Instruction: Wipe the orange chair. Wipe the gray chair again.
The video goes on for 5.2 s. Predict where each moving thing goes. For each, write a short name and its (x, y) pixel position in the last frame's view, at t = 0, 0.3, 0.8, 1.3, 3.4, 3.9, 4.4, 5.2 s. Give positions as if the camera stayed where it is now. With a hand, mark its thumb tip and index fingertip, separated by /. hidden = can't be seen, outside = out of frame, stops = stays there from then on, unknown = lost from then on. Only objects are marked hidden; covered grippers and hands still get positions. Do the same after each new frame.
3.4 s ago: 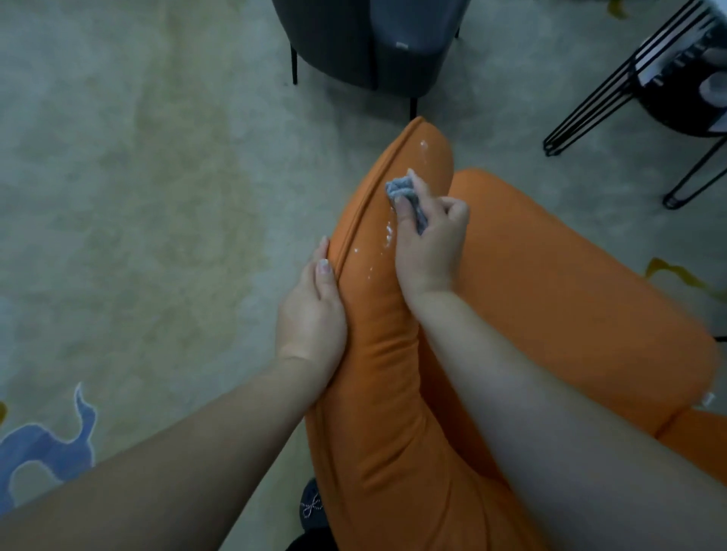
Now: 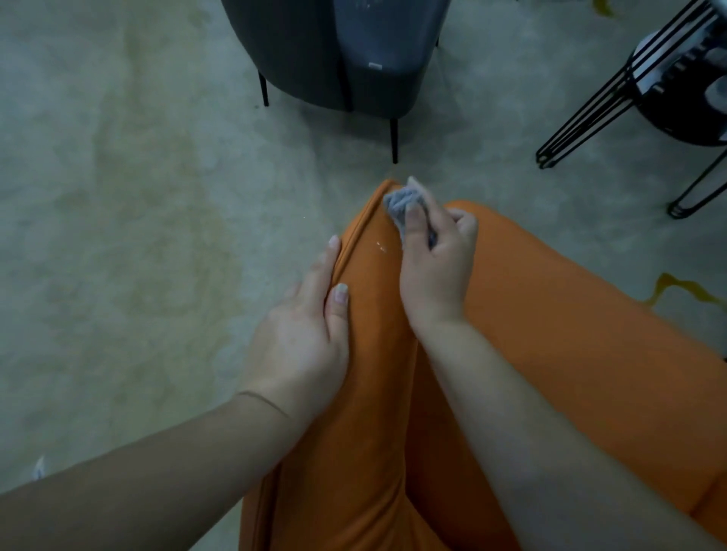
small gray cleaning cloth: hidden (380, 244) (363, 282) (361, 283) (387, 217) (386, 286) (362, 483) (53, 423)

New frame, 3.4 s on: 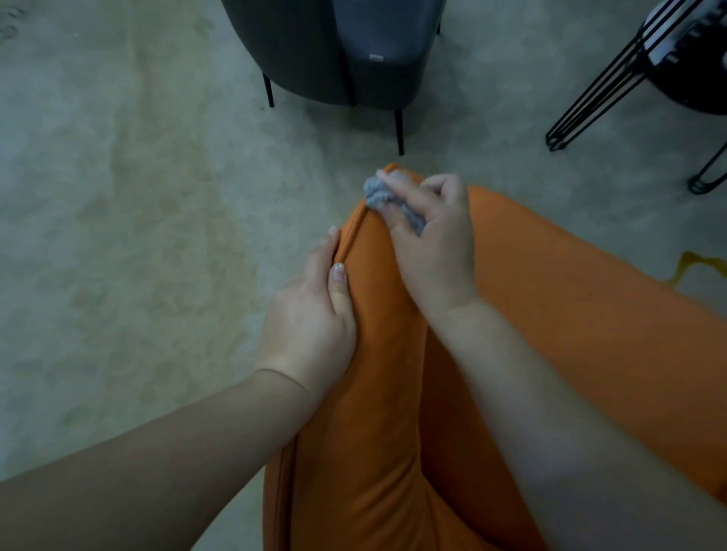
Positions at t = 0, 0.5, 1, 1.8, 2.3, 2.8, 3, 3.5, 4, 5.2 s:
small gray cleaning cloth: (391, 199) (392, 264) (376, 452) (89, 390) (132, 238) (194, 45) outside outside outside outside
left hand: (336, 266)/(335, 229) (334, 268)/(336, 232) (291, 393)/(291, 337) outside outside/(11, 210) (61, 7)/outside outside outside outside outside
right hand: (377, 206)/(379, 171) (382, 267)/(394, 227) (364, 452)/(361, 404) (48, 405)/(106, 309) (95, 191)/(157, 173) outside outside outside outside outside

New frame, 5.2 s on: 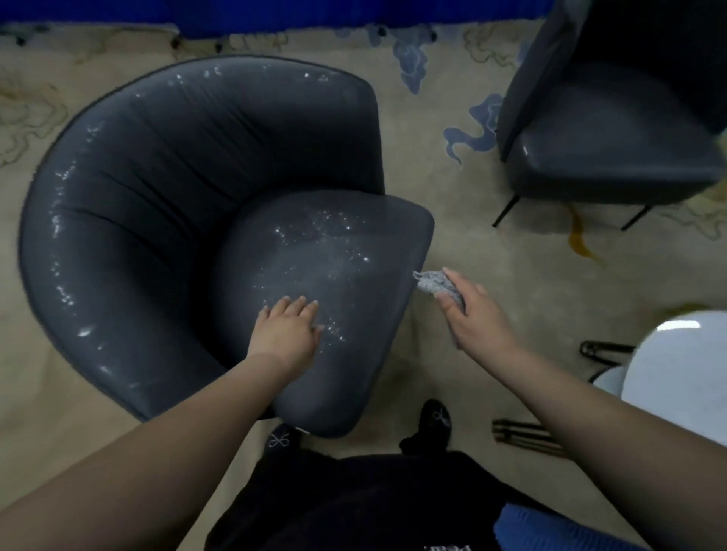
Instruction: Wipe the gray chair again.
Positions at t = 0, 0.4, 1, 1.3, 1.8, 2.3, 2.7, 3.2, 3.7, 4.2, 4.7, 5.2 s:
small gray cleaning cloth: (440, 289) (429, 246) (361, 196) (318, 190) (283, 255) (277, 318) (280, 336) (298, 337) (291, 344) (289, 339) (293, 331) (305, 329)
left hand: (319, 321)/(313, 296) (337, 329)/(318, 309) (293, 281)/(272, 269) (282, 279)/(257, 276) (289, 332)/(269, 337) (292, 366)/(278, 373) (298, 371)/(284, 380) (306, 379)/(289, 385) (311, 380)/(289, 392) (310, 376)/(287, 390) (318, 367)/(294, 380) (323, 363)/(301, 373)
right hand: (440, 292)/(445, 267) (432, 249)/(426, 228) (362, 203)/(352, 181) (324, 196)/(307, 182) (290, 258)/(271, 250) (282, 322)/(262, 313) (284, 334)/(266, 333) (303, 335)/(286, 336) (292, 340)/(277, 340) (293, 337)/(276, 338) (298, 331)/(282, 330) (309, 327)/(293, 328)

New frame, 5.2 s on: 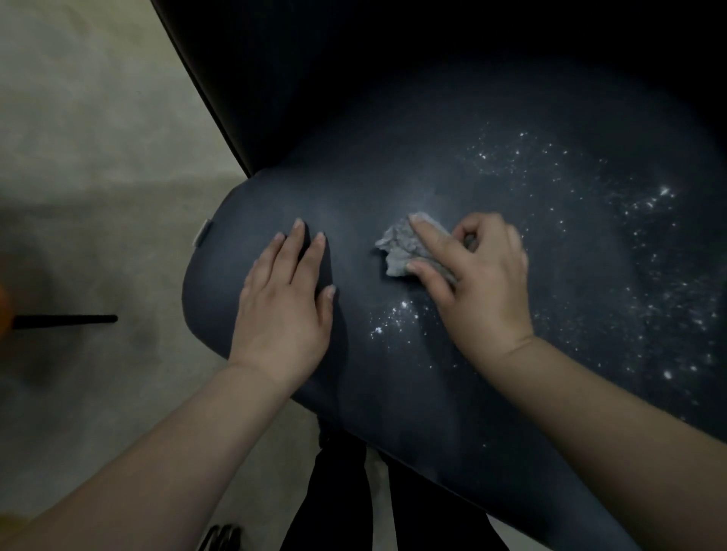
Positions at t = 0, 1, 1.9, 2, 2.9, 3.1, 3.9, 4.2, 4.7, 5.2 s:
small gray cleaning cloth: (411, 245) (377, 331) (412, 350) (455, 317) (492, 216) (463, 221) (448, 252) (465, 206) (448, 219) (481, 180)
left hand: (329, 283)/(314, 231) (328, 292)/(316, 241) (357, 300)/(351, 250) (353, 301)/(350, 253) (382, 238)/(380, 189) (375, 231)/(371, 182) (373, 231)/(367, 185) (383, 213)/(377, 166) (393, 199)/(382, 152) (401, 175)/(391, 129)
right hand: (415, 256)/(418, 218) (381, 341)/(375, 302) (413, 365)/(414, 323) (456, 332)/(465, 295) (494, 226)/(503, 189) (461, 236)/(475, 197) (452, 268)/(453, 233) (462, 223)/(471, 189) (441, 232)/(453, 198) (476, 196)/(484, 160)

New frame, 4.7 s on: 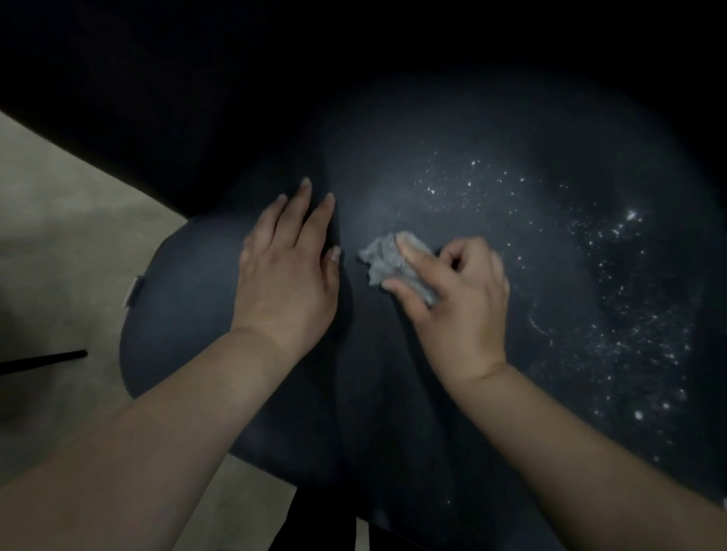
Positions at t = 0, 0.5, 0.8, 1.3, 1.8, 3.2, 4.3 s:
small gray cleaning cloth: (395, 262) (430, 216) (400, 167) (405, 203) (525, 176) (645, 166) (648, 283)
left hand: (334, 245)/(320, 192) (343, 216)/(330, 165) (345, 217)/(330, 167) (354, 216)/(337, 164) (442, 204)/(423, 144) (493, 216)/(490, 163) (542, 241)/(554, 188)
right hand: (389, 277)/(399, 240) (425, 234)/(433, 194) (400, 182)/(405, 138) (406, 221)/(405, 178) (530, 192)/(542, 150) (641, 178)/(655, 144) (634, 302)/(658, 262)

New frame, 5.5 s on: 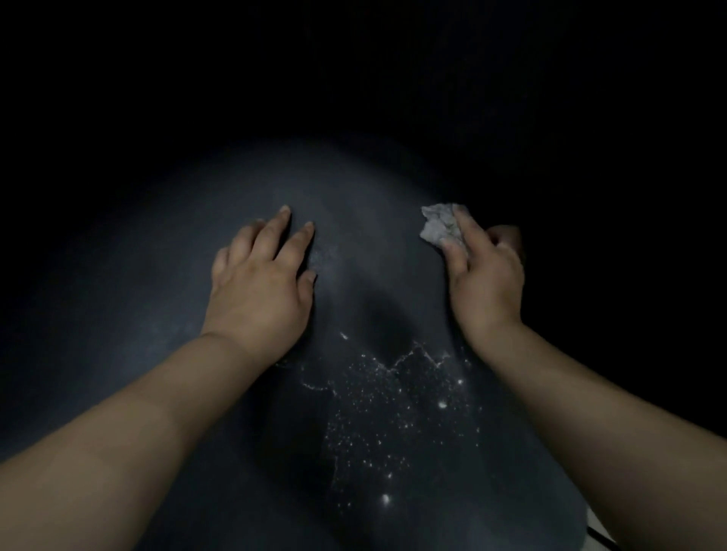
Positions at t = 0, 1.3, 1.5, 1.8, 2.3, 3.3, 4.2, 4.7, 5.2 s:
small gray cleaning cloth: (444, 227) (498, 360) (519, 322) (524, 325) (498, 271) (448, 370) (438, 419) (389, 378) (372, 326)
left hand: (311, 270)/(304, 221) (339, 290)/(334, 241) (341, 291)/(334, 242) (337, 290)/(333, 241) (342, 291)/(336, 241) (254, 378)/(251, 327) (254, 421)/(250, 365) (252, 418)/(249, 364) (246, 417)/(241, 364)
right hand: (446, 238)/(455, 208) (497, 374)/(529, 347) (516, 325)/(538, 319) (527, 329)/(547, 325) (501, 277)/(515, 270) (442, 383)/(468, 359) (423, 434)/(467, 401) (392, 393)/(410, 349) (373, 344)/(386, 300)

